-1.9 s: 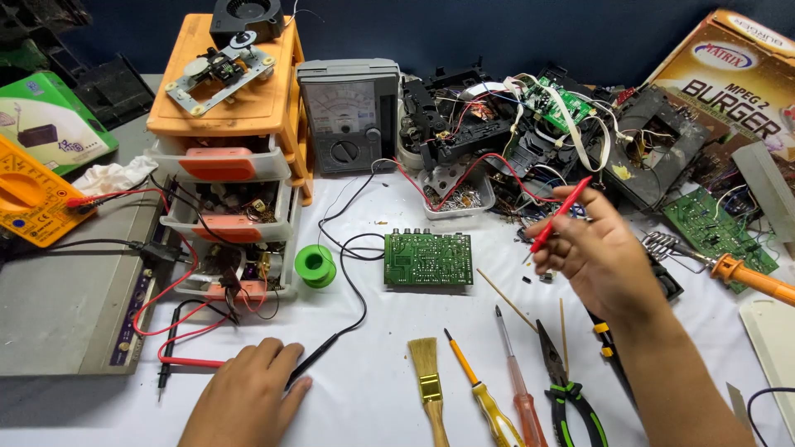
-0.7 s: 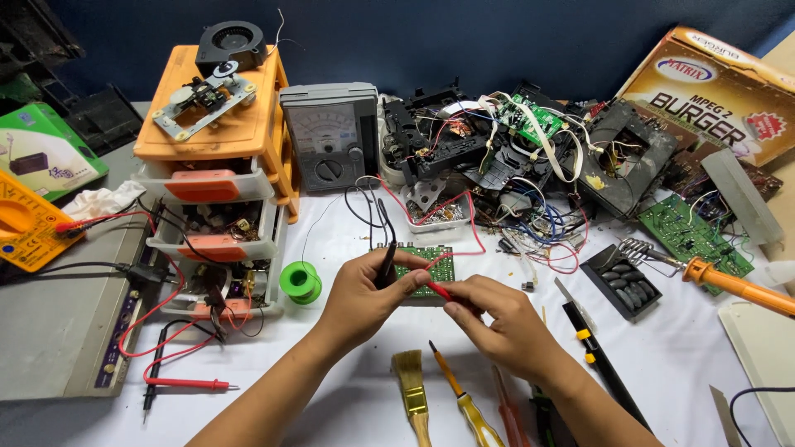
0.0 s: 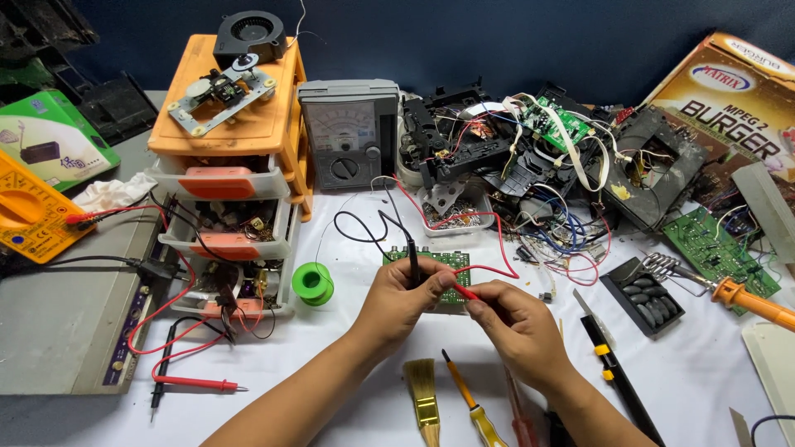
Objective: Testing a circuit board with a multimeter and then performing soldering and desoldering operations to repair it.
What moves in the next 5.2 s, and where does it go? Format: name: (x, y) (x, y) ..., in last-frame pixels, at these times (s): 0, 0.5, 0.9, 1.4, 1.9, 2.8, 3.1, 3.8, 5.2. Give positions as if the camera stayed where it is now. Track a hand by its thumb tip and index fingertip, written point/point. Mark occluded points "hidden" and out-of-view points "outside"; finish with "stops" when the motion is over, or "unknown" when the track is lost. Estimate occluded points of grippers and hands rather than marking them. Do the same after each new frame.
red multimeter probe: (472, 297) (472, 290) (505, 277) (499, 282) (532, 246) (510, 243) (507, 247) stops
black multimeter probe: (414, 264) (413, 253) (412, 273) (422, 285) (363, 241) (363, 262) (363, 257) (365, 258) (371, 260)
left hand: (452, 275)/(453, 276) (439, 256)/(452, 258) (426, 272)/(439, 246) (437, 286)/(451, 257) (379, 241)/(388, 219) (385, 269)/(375, 248) (383, 263)/(372, 247) (384, 262)/(373, 258) (390, 260)/(390, 261)
right hand: (471, 306)/(462, 297) (474, 298)/(460, 296) (503, 280)/(497, 272) (499, 286)/(495, 277) (528, 251)/(532, 235) (506, 250)/(508, 239) (501, 253)/(504, 243) (494, 255)/(498, 244) (489, 256)/(489, 245)

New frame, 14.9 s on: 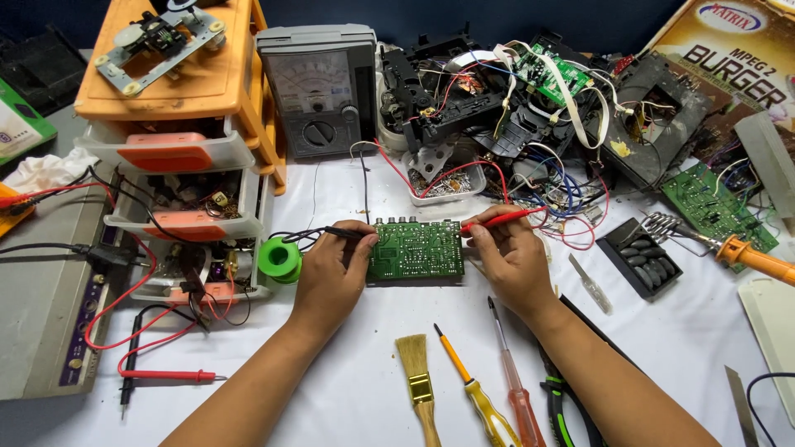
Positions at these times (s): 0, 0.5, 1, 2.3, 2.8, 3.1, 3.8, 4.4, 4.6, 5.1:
red multimeter probe: (496, 221) (495, 224) (494, 224) (492, 223) (491, 224) (491, 223) (485, 223) (471, 230) stops
right hand: (475, 231)/(477, 224) (476, 233)/(477, 226) (474, 233)/(476, 226) (473, 233)/(475, 225) (474, 232)/(476, 223) (473, 232)/(476, 224) (463, 228)/(467, 221) (450, 235)/(453, 226) stops

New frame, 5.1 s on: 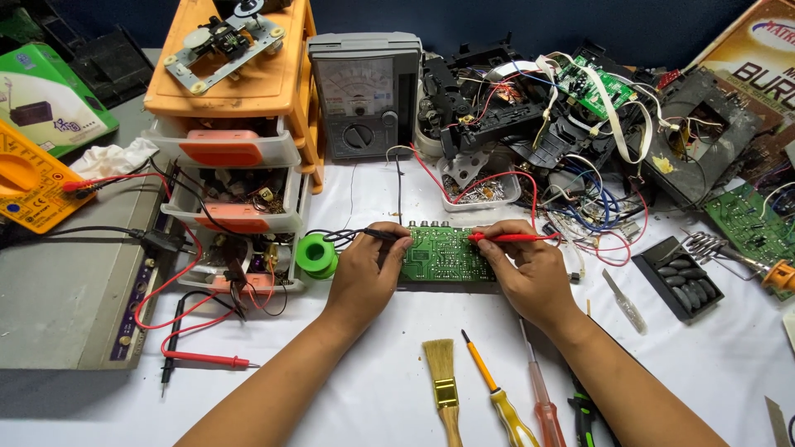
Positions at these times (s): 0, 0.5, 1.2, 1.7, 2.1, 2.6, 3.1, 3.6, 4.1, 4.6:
red multimeter probe: (507, 237) (542, 215) (366, 123) (367, 184) (374, 187) stops
black multimeter probe: (384, 235) (364, 228) (364, 217) (375, 218) (383, 208) stops
orange soldering iron: (781, 274) (781, 274) (781, 274) (781, 274) (781, 274) (781, 274) outside (752, 253) (687, 221) (598, 260)
left hand: (407, 238)/(407, 235) (381, 237)/(390, 218) (383, 242)/(358, 205) (399, 246)/(366, 190) (413, 255)/(416, 224) (418, 253)/(409, 212) (408, 250)/(406, 215) (414, 260)/(417, 228) (394, 250)/(403, 226) (384, 234)/(391, 202)
right hand: (487, 242)/(488, 235) (526, 238)/(516, 216) (382, 137)/(363, 119) (394, 183)/(375, 183) (451, 195)/(431, 187) outside outside outside (676, 215)/(693, 204) (585, 253)/(582, 243)

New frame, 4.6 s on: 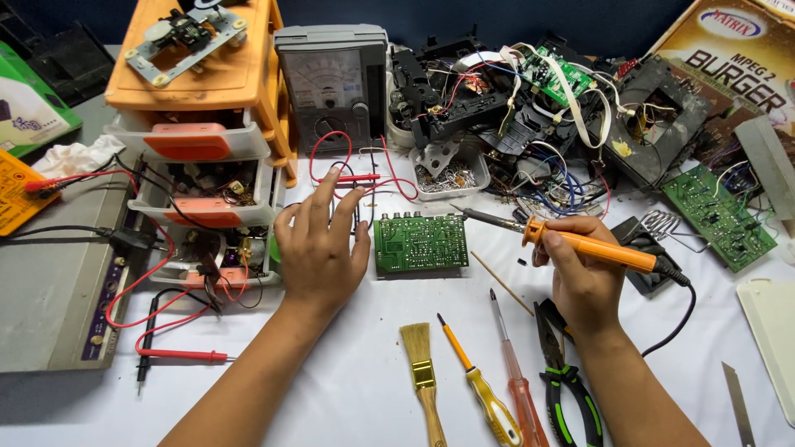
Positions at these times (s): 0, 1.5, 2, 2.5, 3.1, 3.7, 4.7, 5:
orange soldering iron: (563, 240) (558, 242) (557, 242) (559, 241) (557, 242) (543, 249) (535, 252) (535, 252)
left hand: (358, 223)/(363, 191) (354, 214)/(371, 178) (366, 224)/(354, 228) (386, 227)/(402, 212) (384, 232)/(397, 227) (391, 238)/(388, 233) stops
right hand: (550, 234)/(548, 225) (547, 235)/(542, 230) (546, 237)/(543, 232) (551, 235)/(546, 230) (548, 234)/(545, 231) (529, 244)/(527, 239) (524, 248)/(522, 242) (522, 249)/(521, 243)

